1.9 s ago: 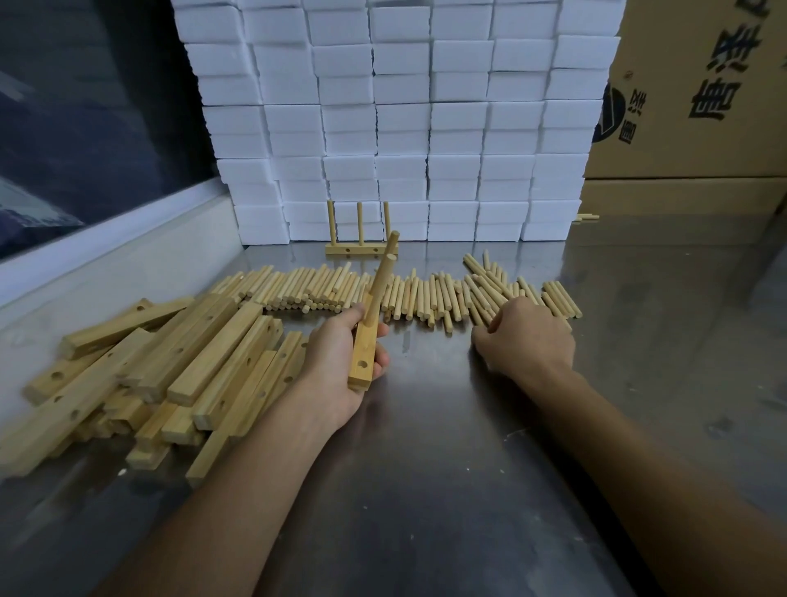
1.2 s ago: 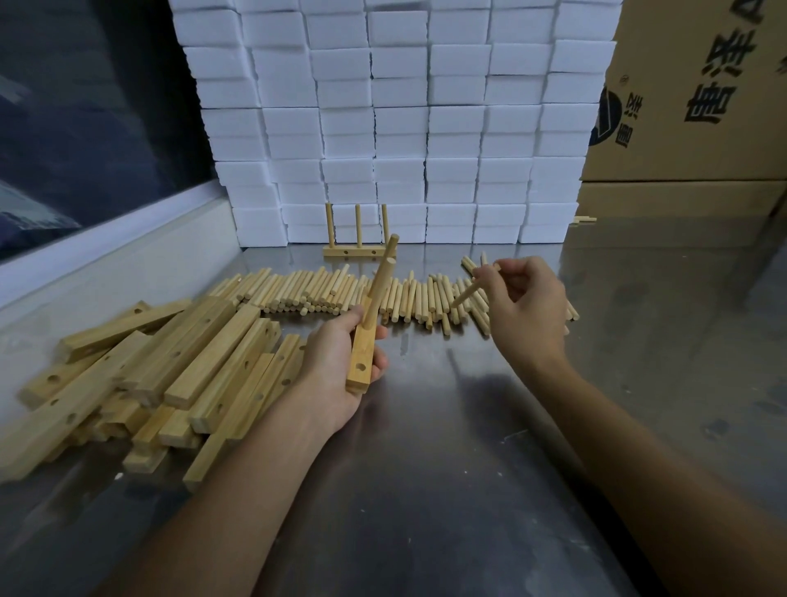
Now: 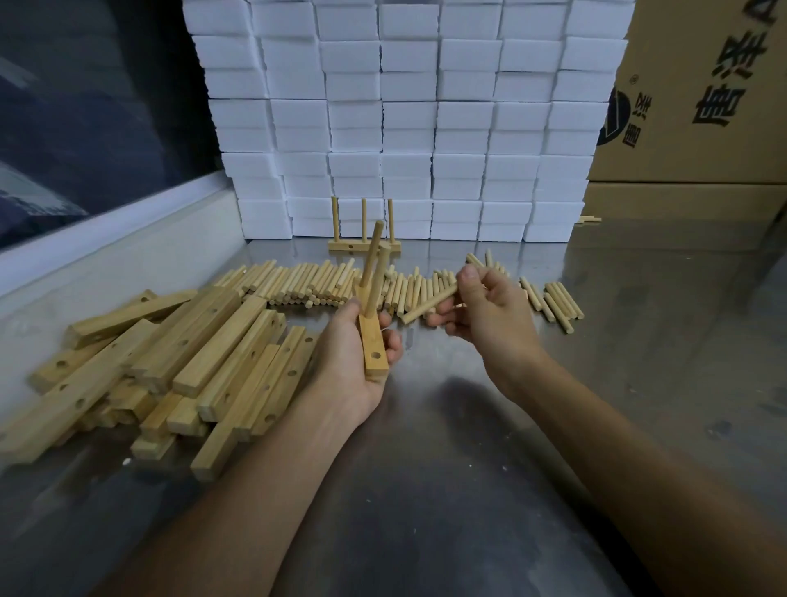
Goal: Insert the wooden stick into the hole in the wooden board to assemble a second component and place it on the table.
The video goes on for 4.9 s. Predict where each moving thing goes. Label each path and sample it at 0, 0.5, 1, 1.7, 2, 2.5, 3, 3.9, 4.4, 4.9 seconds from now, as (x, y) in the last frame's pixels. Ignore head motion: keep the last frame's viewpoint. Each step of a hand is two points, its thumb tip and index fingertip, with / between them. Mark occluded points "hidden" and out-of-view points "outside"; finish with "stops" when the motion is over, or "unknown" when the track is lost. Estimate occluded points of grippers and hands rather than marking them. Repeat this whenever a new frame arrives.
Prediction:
wooden board with two pegs fitted: (370, 330) (365, 329) (364, 333) (366, 334) (365, 334) (354, 335) (359, 320) (392, 266) (360, 252) (364, 254)
round wooden stick: (432, 303) (396, 319) (374, 323) (375, 327) (374, 325) (365, 303) (402, 285) (443, 234) (387, 224) (395, 227)
left hand: (361, 297)/(384, 310) (357, 298)/(382, 311) (367, 303)/(386, 305) (362, 306)/(386, 309) (360, 305)/(392, 309) (348, 305)/(383, 320) (349, 302)/(369, 302) (385, 331)/(392, 338) (402, 328)/(401, 326) (401, 338)/(398, 317)
right hand: (464, 266)/(450, 283) (423, 277)/(418, 291) (381, 293)/(387, 298) (373, 301)/(397, 313) (374, 300)/(387, 317) (352, 337)/(374, 340) (399, 328)/(390, 330) (435, 267)/(438, 266) (394, 247)/(399, 248) (410, 240)/(408, 243)

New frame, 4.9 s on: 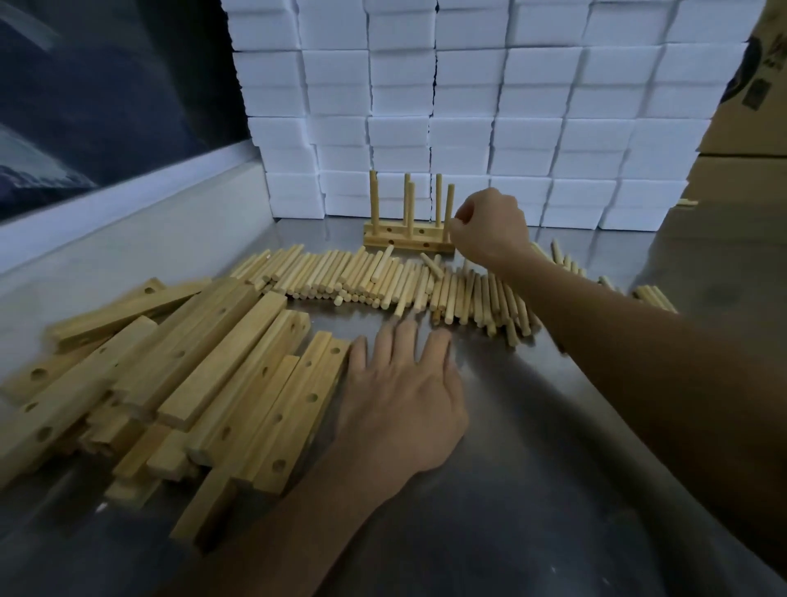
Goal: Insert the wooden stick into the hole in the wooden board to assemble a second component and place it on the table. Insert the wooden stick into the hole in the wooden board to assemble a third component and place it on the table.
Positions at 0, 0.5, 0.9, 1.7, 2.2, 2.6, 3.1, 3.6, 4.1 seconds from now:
wooden board with holes: (305, 412) (305, 412) (319, 417) (371, 385) (406, 363) (424, 381) (394, 364) (414, 349) (409, 353)
left hand: (449, 355)/(445, 324) (463, 379)/(445, 326) (468, 381)/(442, 350) (407, 367)/(434, 329) (436, 346)/(433, 303) (440, 338)/(441, 318) (402, 327)/(408, 313) (425, 314)/(422, 300) (421, 317)/(420, 305)
right hand: (462, 224)/(459, 228) (426, 265)/(425, 269) (454, 288)/(454, 294) (474, 304)/(469, 307) (436, 327)/(438, 316) (459, 304)/(470, 296) (501, 328)/(529, 324) (512, 328)/(526, 345) (620, 264)/(609, 283)

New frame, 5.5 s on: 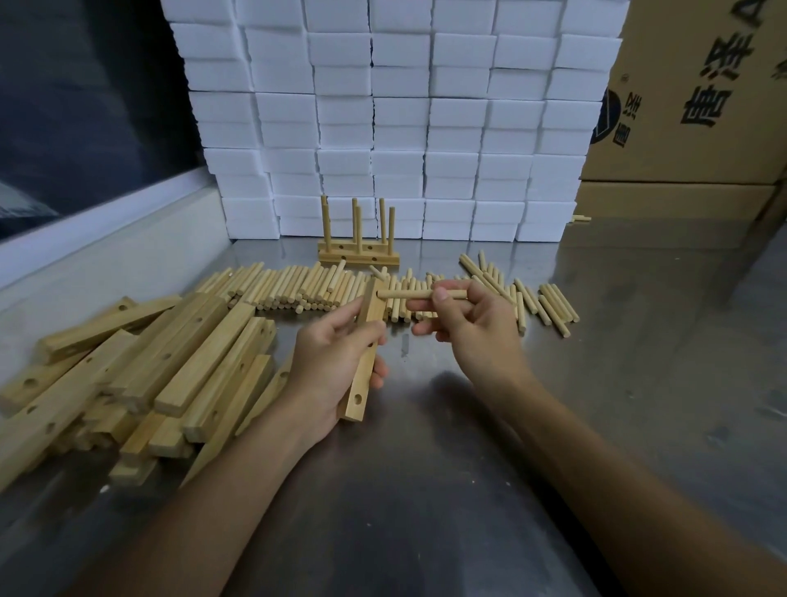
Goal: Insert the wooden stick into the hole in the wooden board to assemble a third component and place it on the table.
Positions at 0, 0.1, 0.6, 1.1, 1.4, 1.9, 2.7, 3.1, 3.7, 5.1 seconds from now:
wooden board with holes: (365, 348) (363, 348) (366, 351) (365, 352) (368, 349) (357, 321) (354, 320) stops
round wooden stick: (422, 294) (421, 294) (425, 302) (424, 308) (427, 310) (388, 250) (387, 252) (386, 252) (386, 253) (399, 264)
round wooden stick: hidden hidden hidden hidden hidden hidden hidden (445, 302) (477, 288) (394, 308)
left hand: (384, 324)/(379, 292) (385, 324)/(375, 288) (379, 332)/(367, 294) (377, 336)/(371, 292) (388, 334)/(377, 286) (364, 320)/(369, 311) (362, 318)/(369, 312) (359, 318)/(367, 311) (359, 320)/(367, 313) (360, 324)/(373, 314)
right hand: (439, 291)/(430, 291) (435, 294)/(429, 289) (430, 296)/(434, 306) (433, 300)/(432, 323) (438, 293)/(428, 328) (437, 305)/(442, 310) (445, 299)/(454, 320) (480, 267)/(480, 284) (471, 292)/(461, 287) (405, 301)/(402, 300)

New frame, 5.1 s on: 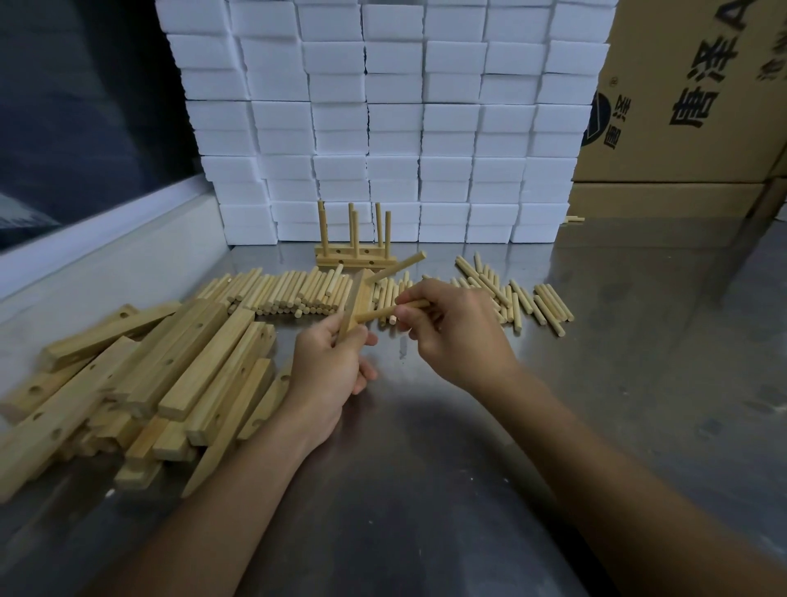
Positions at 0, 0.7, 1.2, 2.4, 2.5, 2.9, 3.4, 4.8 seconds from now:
wooden board with holes: (349, 322) (353, 324) (356, 321) (335, 320) (334, 321) (330, 318) (329, 315) (370, 303)
round wooden stick: (396, 267) (407, 280) (413, 285) (353, 259) (352, 259) (344, 255) (340, 246) (395, 243)
round wooden stick: (392, 310) (396, 320) (398, 324) (356, 284) (354, 284) (345, 276) (341, 267) (394, 271)
round wooden stick: hidden hidden hidden hidden hidden (442, 294) (456, 302) (398, 306)
left hand: (359, 327)/(372, 317) (360, 328)/(372, 340) (362, 328)/(371, 340) (325, 318)/(345, 315) (323, 315)/(343, 315) (321, 315)/(343, 321) (318, 312)/(341, 318) (364, 300)/(392, 306)
right hand: (403, 303)/(399, 303) (407, 310)/(409, 324) (411, 310)/(412, 341) (437, 329)/(447, 339) (447, 327)/(454, 339) (466, 275)/(466, 289) (488, 268)/(464, 286) (385, 313)/(382, 318)

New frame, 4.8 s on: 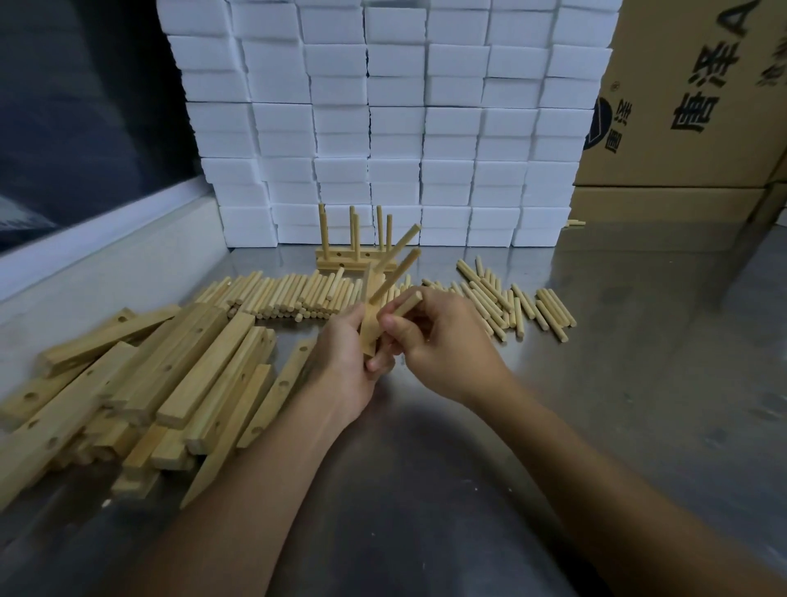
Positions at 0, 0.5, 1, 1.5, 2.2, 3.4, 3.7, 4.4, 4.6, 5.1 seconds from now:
wooden board with two pegs fitted: (357, 265) (357, 265) (357, 265) (357, 265) (357, 265) (357, 265) (352, 255) stops
wooden board with holes: (371, 308) (367, 308) (375, 300) (374, 299) (365, 312) (357, 265) (353, 264) (346, 255) stops
round wooden stick: (389, 236) (389, 236) (389, 236) (389, 236) (389, 236) (389, 236) (384, 232) (378, 224) stops
round wooden stick: (397, 247) (393, 249) (378, 229) (379, 228) (333, 257) (326, 235) (323, 234) (318, 227) stops
round wooden stick: (396, 276) (392, 276) (406, 263) (406, 262) (383, 267) (356, 236) (354, 236) (348, 227) stops
round wooden stick: (401, 311) (398, 310) (434, 304) (433, 301) (431, 280) (389, 238) (387, 237) (378, 227) stops
left hand: (366, 305)/(394, 312) (361, 306)/(391, 315) (383, 309)/(408, 312) (386, 317)/(402, 312) (370, 308)/(369, 297) (371, 319)/(377, 324) (372, 318)/(378, 324) (374, 319)/(379, 327) stops
right hand: (388, 318)/(385, 324) (378, 309)/(382, 326) (426, 301)/(418, 309) (427, 292)/(423, 321) (419, 317)/(415, 315) (392, 260)/(397, 260) (384, 264)/(391, 262) (382, 249)/(386, 251) (377, 248)/(386, 253) (382, 244)/(390, 243)

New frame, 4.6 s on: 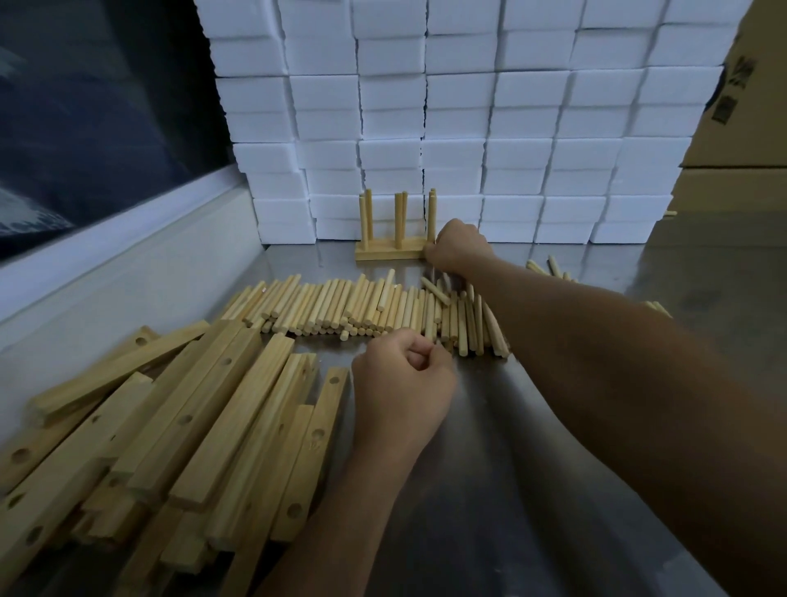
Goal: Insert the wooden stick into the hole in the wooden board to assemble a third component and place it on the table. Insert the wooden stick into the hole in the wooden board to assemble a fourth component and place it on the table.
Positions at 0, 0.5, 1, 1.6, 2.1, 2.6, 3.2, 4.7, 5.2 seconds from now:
wooden board with holes: (311, 452) (311, 452) (322, 455) (370, 404) (405, 366) (393, 370) (395, 371) (423, 387) (421, 396)
round wooden stick: hidden hidden hidden hidden hidden hidden hidden (574, 360) (535, 349)
left hand: (438, 345)/(449, 357) (437, 348)/(449, 361) (400, 351)/(389, 352) (417, 383)/(417, 355) (408, 343)/(381, 333) (399, 325)/(398, 331) (402, 324)/(400, 330) (422, 324)/(430, 354) (423, 337)/(427, 335)
right hand: (430, 246)/(440, 252) (443, 244)/(451, 243) (568, 321)/(558, 316) (569, 324)/(555, 322) (565, 324)/(555, 321) (466, 350)/(495, 350) (469, 341)/(494, 357) (577, 300)/(544, 309) (538, 335)/(522, 307)

